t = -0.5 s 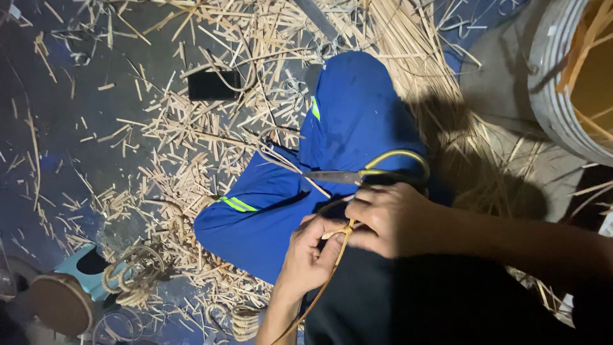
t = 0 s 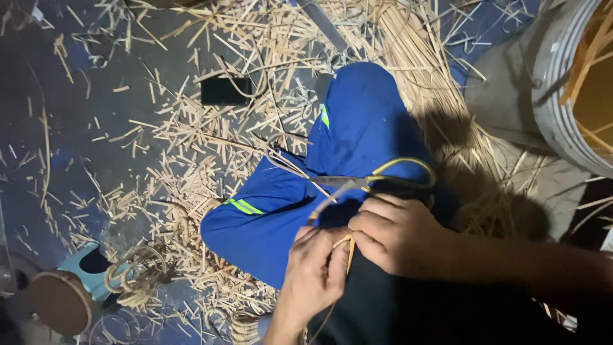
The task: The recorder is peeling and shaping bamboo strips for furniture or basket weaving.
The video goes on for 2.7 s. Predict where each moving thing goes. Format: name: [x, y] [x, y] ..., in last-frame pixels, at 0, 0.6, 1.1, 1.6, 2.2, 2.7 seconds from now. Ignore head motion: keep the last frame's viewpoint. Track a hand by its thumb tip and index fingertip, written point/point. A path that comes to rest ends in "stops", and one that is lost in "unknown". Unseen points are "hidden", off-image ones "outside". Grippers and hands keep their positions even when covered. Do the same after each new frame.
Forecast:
bent bamboo frame piece: [337, 218] [352, 215] [354, 222] [345, 215] [324, 194] [328, 196]
thin flexible bamboo binding strip: [350, 257] [351, 265] [353, 266] [341, 264] [352, 257] [320, 256]
left hand: [345, 244]/[346, 234] [347, 241]/[344, 226] [347, 249]/[342, 224] [337, 240]/[336, 222] [317, 218]/[310, 202] [319, 220]/[316, 208]
right hand: [358, 238]/[359, 231] [361, 239]/[358, 244] [364, 237]/[363, 243] [357, 237]/[366, 238] [334, 229]/[343, 243] [340, 222]/[340, 211]

